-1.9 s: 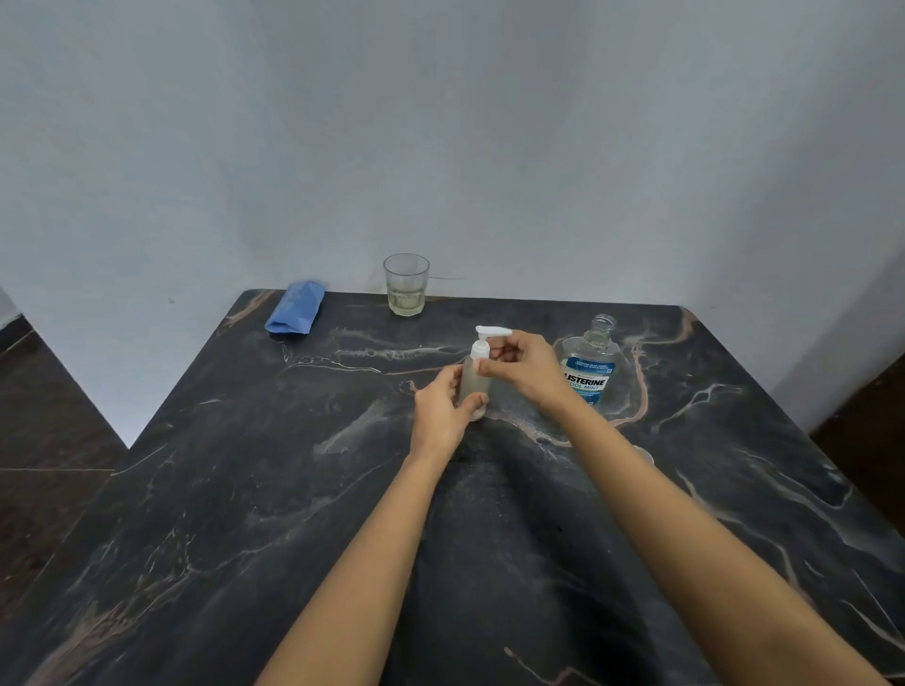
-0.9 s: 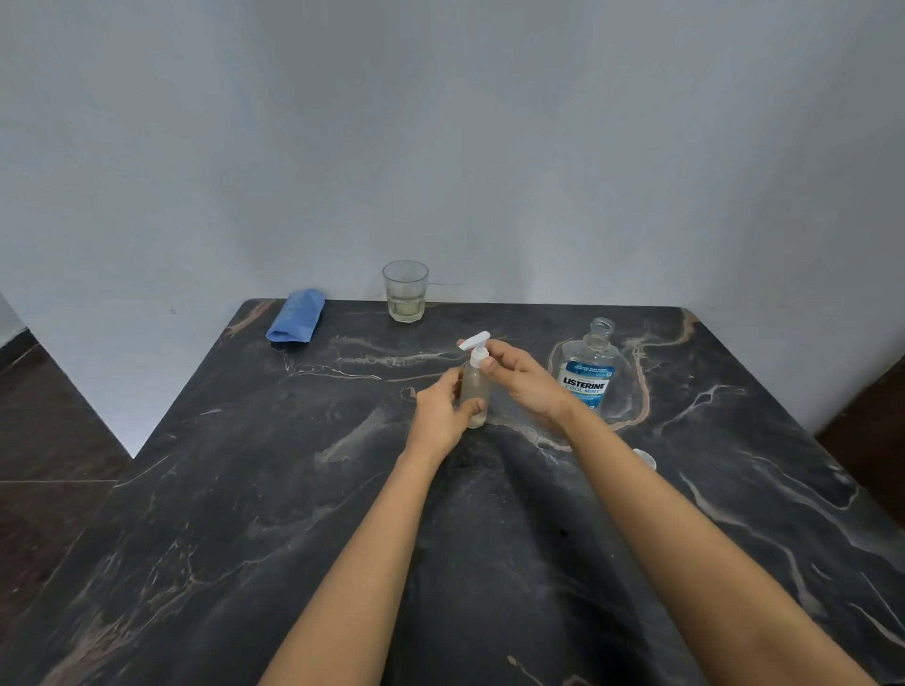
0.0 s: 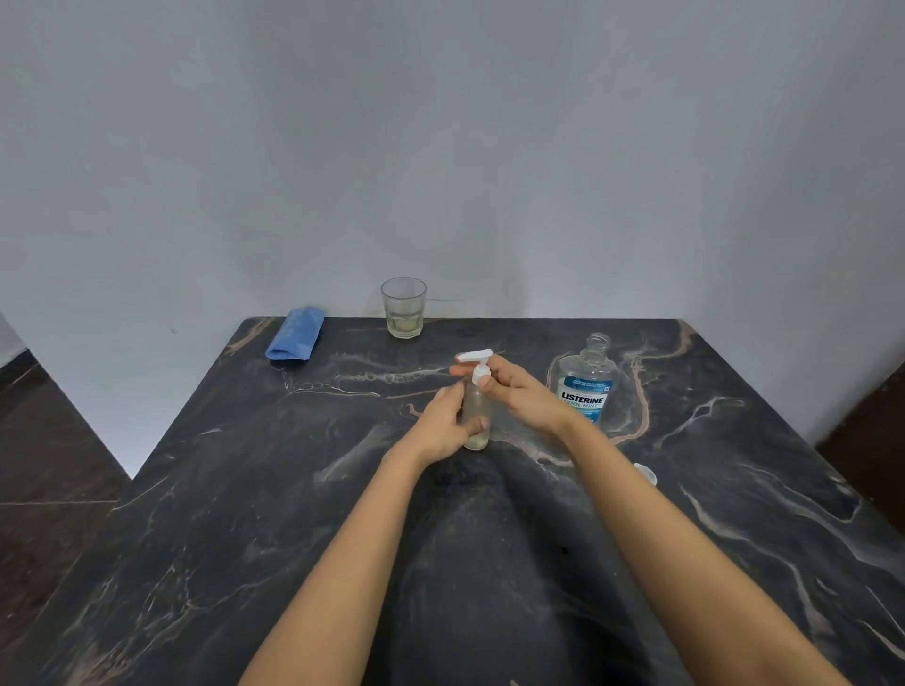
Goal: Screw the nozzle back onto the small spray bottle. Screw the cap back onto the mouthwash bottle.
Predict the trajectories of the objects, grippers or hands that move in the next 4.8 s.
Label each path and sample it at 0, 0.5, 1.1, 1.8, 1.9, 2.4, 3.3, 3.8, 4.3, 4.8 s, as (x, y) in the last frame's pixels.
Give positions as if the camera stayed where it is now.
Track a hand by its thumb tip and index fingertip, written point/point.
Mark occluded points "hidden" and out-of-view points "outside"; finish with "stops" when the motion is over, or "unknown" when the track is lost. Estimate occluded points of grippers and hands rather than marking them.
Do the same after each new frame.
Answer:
translucent white mouthwash cap: (646, 474) (646, 474) (646, 474) (642, 480) (639, 480) (640, 350) (600, 342) stops
left hand: (486, 420)/(479, 388) (489, 428)/(474, 376) (489, 424)/(484, 399) (527, 439)/(516, 434) (548, 435)/(535, 426) (583, 394)/(550, 345) (573, 380)/(569, 352) (572, 379)/(569, 356) (590, 385)/(571, 361) (586, 386)/(568, 363)
right hand: (476, 378)/(458, 369) (479, 378)/(465, 373) (478, 383)/(475, 364) (627, 488)/(632, 461) (631, 488)/(631, 463) (627, 362)/(624, 326) (585, 355)/(589, 336) (566, 345)/(613, 349) (576, 357)/(593, 345) (576, 330)/(593, 338)

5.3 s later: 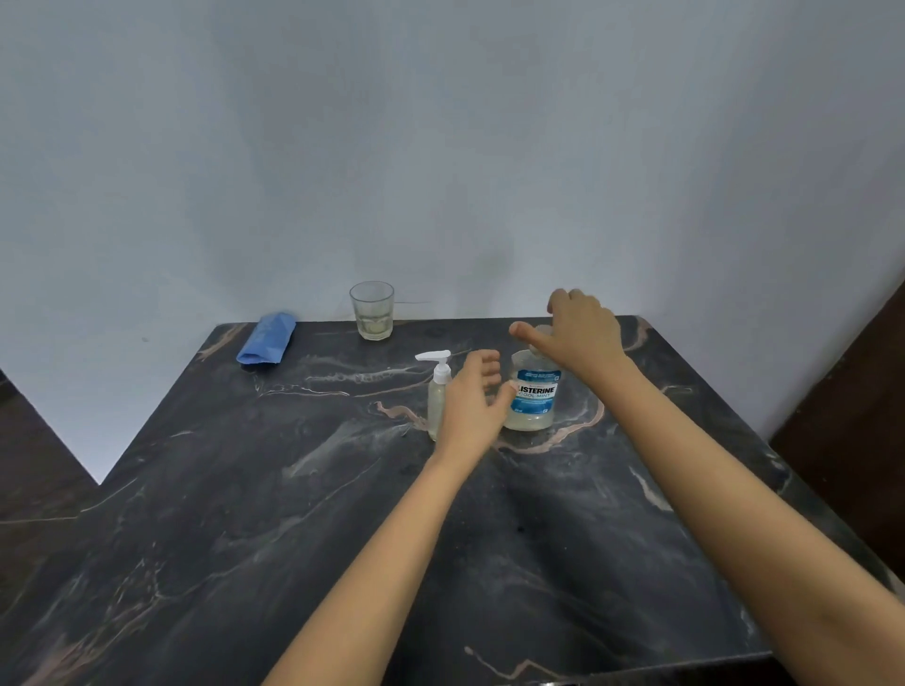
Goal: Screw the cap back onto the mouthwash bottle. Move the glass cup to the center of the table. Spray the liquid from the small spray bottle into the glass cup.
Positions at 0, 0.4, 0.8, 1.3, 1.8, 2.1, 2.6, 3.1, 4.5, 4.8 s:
white pump nozzle: (440, 362) (440, 362) (440, 362) (440, 362) (440, 362) (440, 362) (440, 362) (440, 362) (411, 379) (417, 380)
clear glass cup: (372, 310) (372, 310) (372, 310) (372, 310) (376, 308) (368, 315) (360, 368) (377, 403) (385, 410) (385, 411)
left hand: (511, 383)/(495, 354) (376, 365)/(369, 353) (360, 347)/(346, 334) (388, 310)/(343, 286) (393, 308)/(351, 289) (384, 313)/(343, 294) (377, 371)/(333, 339) (395, 412)/(354, 365) (399, 429)/(364, 379) (400, 429)/(363, 379)
right hand: (515, 321)/(558, 317) (463, 345)/(469, 335) (464, 327)/(450, 328) (459, 328)/(439, 335) (456, 333)/(438, 342) (460, 338)/(440, 347) (464, 363)/(448, 362) (445, 392)/(445, 356) (408, 401)/(395, 364) (413, 396)/(403, 372)

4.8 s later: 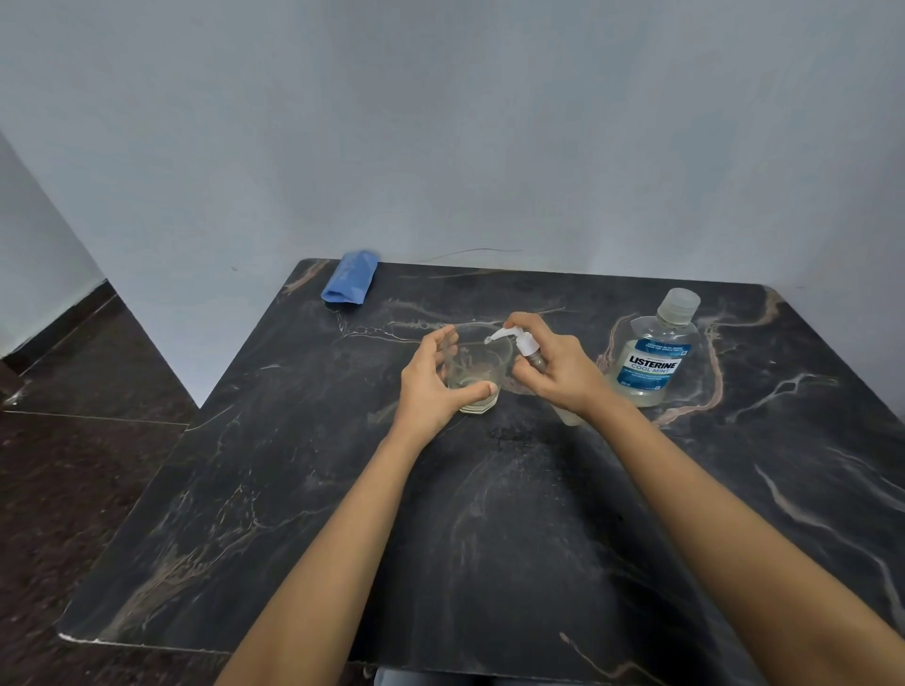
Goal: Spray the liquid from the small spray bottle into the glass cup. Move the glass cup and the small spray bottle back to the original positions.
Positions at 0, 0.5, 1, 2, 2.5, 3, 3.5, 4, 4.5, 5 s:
white pump nozzle: (519, 339) (514, 340) (513, 342) (518, 344) (569, 328) (546, 319) (557, 309) (539, 233) (541, 208) (528, 216)
small clear spray bottle: (549, 385) (547, 388) (546, 389) (548, 393) (543, 377) (539, 373) (540, 361) (528, 277) (529, 250) (522, 258)
clear glass cup: (477, 368) (476, 367) (476, 367) (476, 368) (476, 367) (477, 366) (476, 360) (471, 272) (470, 247) (468, 253)
left hand: (493, 390)/(455, 331) (493, 391)/(455, 332) (492, 392)/(454, 332) (492, 393)/(454, 334) (495, 391)/(454, 331) (499, 391)/(451, 328) (499, 374)/(457, 323) (490, 278)/(448, 246) (486, 253)/(452, 226) (485, 257)/(450, 232)
right hand: (512, 357)/(503, 329) (513, 360)/(497, 326) (511, 361)/(496, 326) (511, 363)/(505, 330) (544, 338)/(554, 318) (518, 357)/(528, 334) (525, 363)/(547, 333) (521, 284)/(540, 261) (524, 257)/(540, 235) (517, 264)/(533, 242)

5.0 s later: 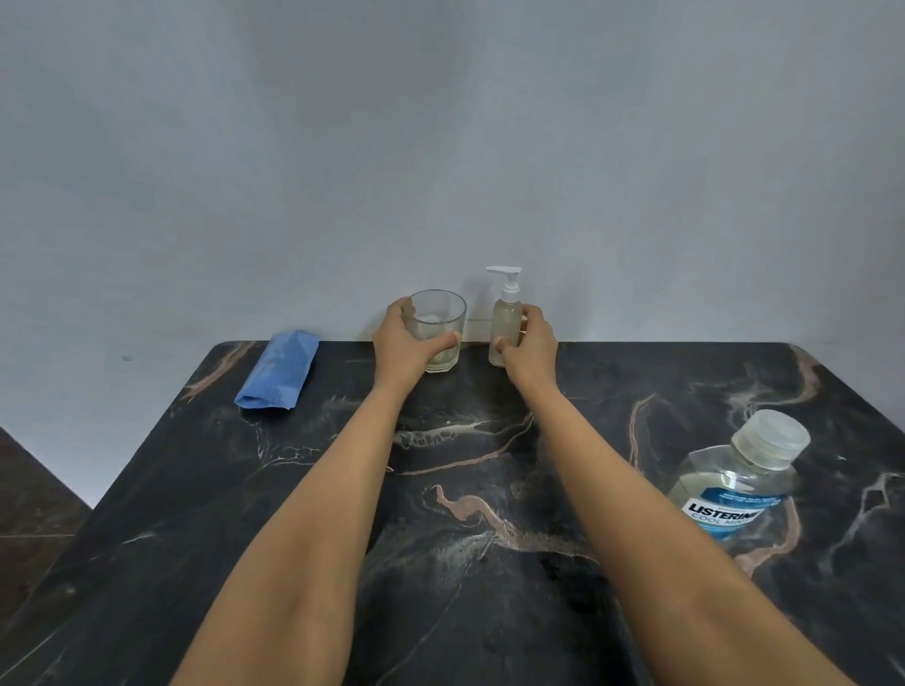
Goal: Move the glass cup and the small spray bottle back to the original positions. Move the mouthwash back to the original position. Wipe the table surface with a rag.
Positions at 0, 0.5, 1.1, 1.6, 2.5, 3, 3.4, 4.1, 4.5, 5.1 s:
translucent white mouthwash cap: (771, 440) (771, 440) (771, 440) (732, 415) (618, 269) stops
Listerine mouthwash bottle: (727, 502) (727, 502) (727, 502) (717, 505) (599, 325) stops
folded blue rag: (279, 371) (279, 371) (279, 371) (279, 371) (279, 371) (279, 371) (279, 371) (276, 366) (340, 403) (506, 400)
left hand: (457, 334)/(410, 301) (472, 337)/(388, 307) (575, 491)/(521, 450) (590, 515)/(552, 475) (509, 409)/(507, 399) (494, 412)/(493, 402) (352, 455)/(345, 442) (231, 454)/(242, 457) (224, 458)/(241, 460) (252, 478)/(269, 489)
right hand: (499, 339)/(517, 309) (512, 369)/(534, 323) (779, 568)/(802, 513) (712, 525)/(707, 482) (603, 339)/(603, 320) (619, 344)/(631, 316) (481, 374)/(479, 342) (258, 412)/(268, 379) (295, 423)/(327, 395) (498, 426)/(517, 395)

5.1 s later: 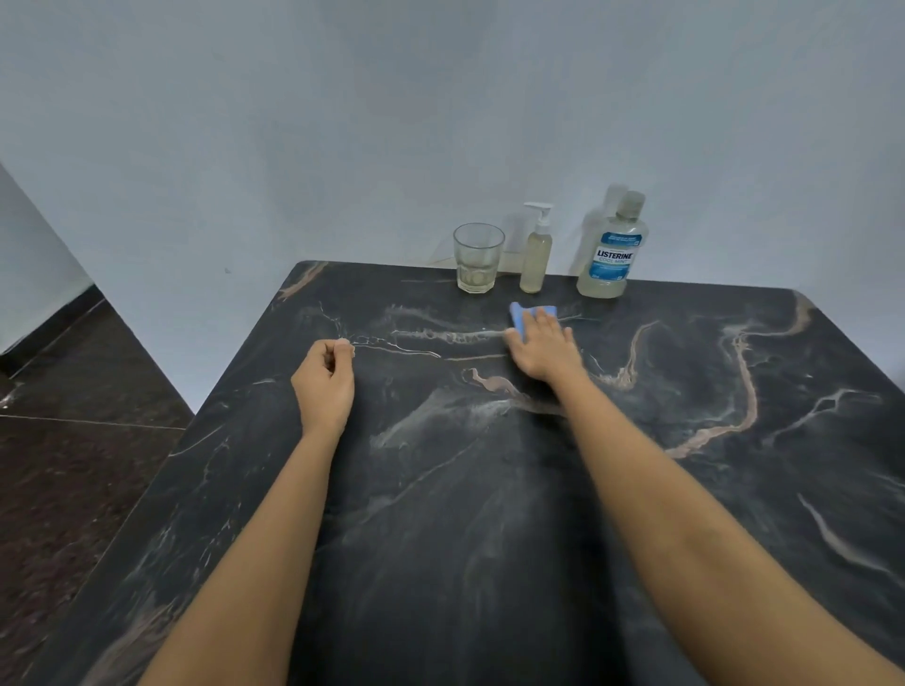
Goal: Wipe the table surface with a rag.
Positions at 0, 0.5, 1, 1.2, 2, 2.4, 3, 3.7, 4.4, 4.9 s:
folded blue rag: (532, 317) (437, 389) (585, 389) (666, 415) (633, 426) (410, 388) (707, 417) (653, 485) (354, 451) (655, 367)
left hand: (342, 345)/(353, 356) (337, 383)/(355, 390) (359, 401)/(375, 419) (349, 397)/(371, 416) (332, 400)/(358, 416) (320, 410)/(344, 419) (335, 408)/(357, 418) (335, 443)/(359, 454) (307, 448)/(330, 448) (325, 436)/(349, 444)
right hand: (524, 331)/(541, 313) (421, 420)/(439, 385) (591, 414)/(606, 387) (627, 444)/(648, 415) (593, 459)/(611, 423) (423, 412)/(428, 379) (667, 436)/(691, 414) (658, 522)/(665, 474) (359, 483)/(362, 436) (649, 384)/(656, 363)

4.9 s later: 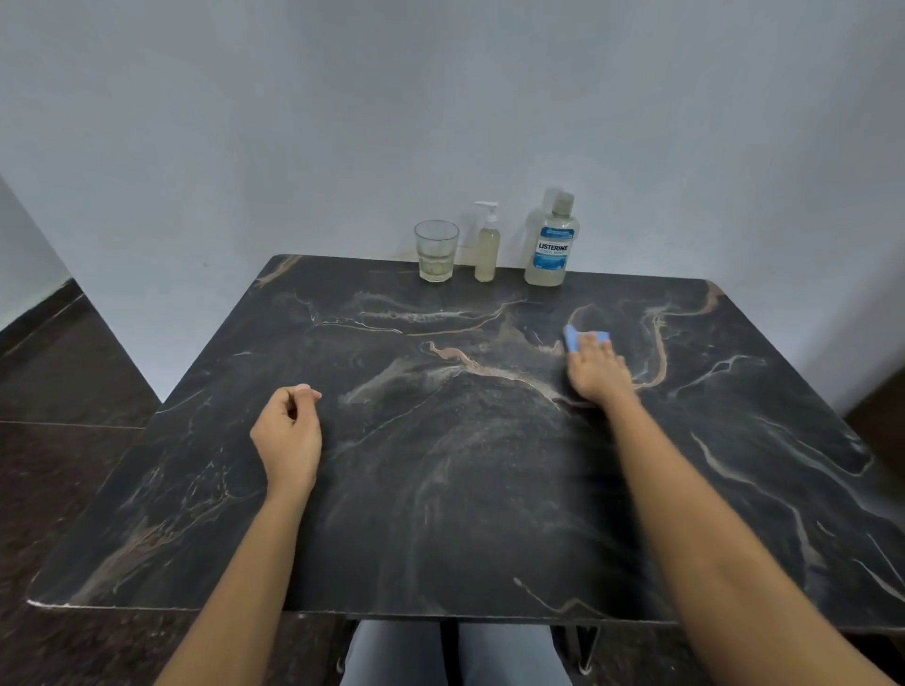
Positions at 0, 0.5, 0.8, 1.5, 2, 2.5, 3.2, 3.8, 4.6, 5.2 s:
folded blue rag: (584, 338) (422, 461) (610, 446) (318, 406) (503, 306) (578, 384) (507, 319) (349, 460) (507, 361) (325, 379)
left hand: (298, 389)/(319, 396) (315, 393)/(334, 401) (339, 394)/(357, 402) (274, 383)/(291, 379) (318, 362)/(329, 368) (311, 355)/(323, 362) (300, 360)/(298, 368) (298, 380)/(310, 388) (306, 389)/(319, 401) (290, 387)/(305, 394)
right hand: (576, 350)/(585, 335) (413, 499)/(425, 448) (608, 472)/(618, 435) (316, 432)/(316, 398) (500, 319)/(507, 305) (553, 410)/(570, 383) (504, 335)/(514, 317) (340, 500)/(344, 449) (498, 378)/(514, 353) (332, 404)/(324, 376)

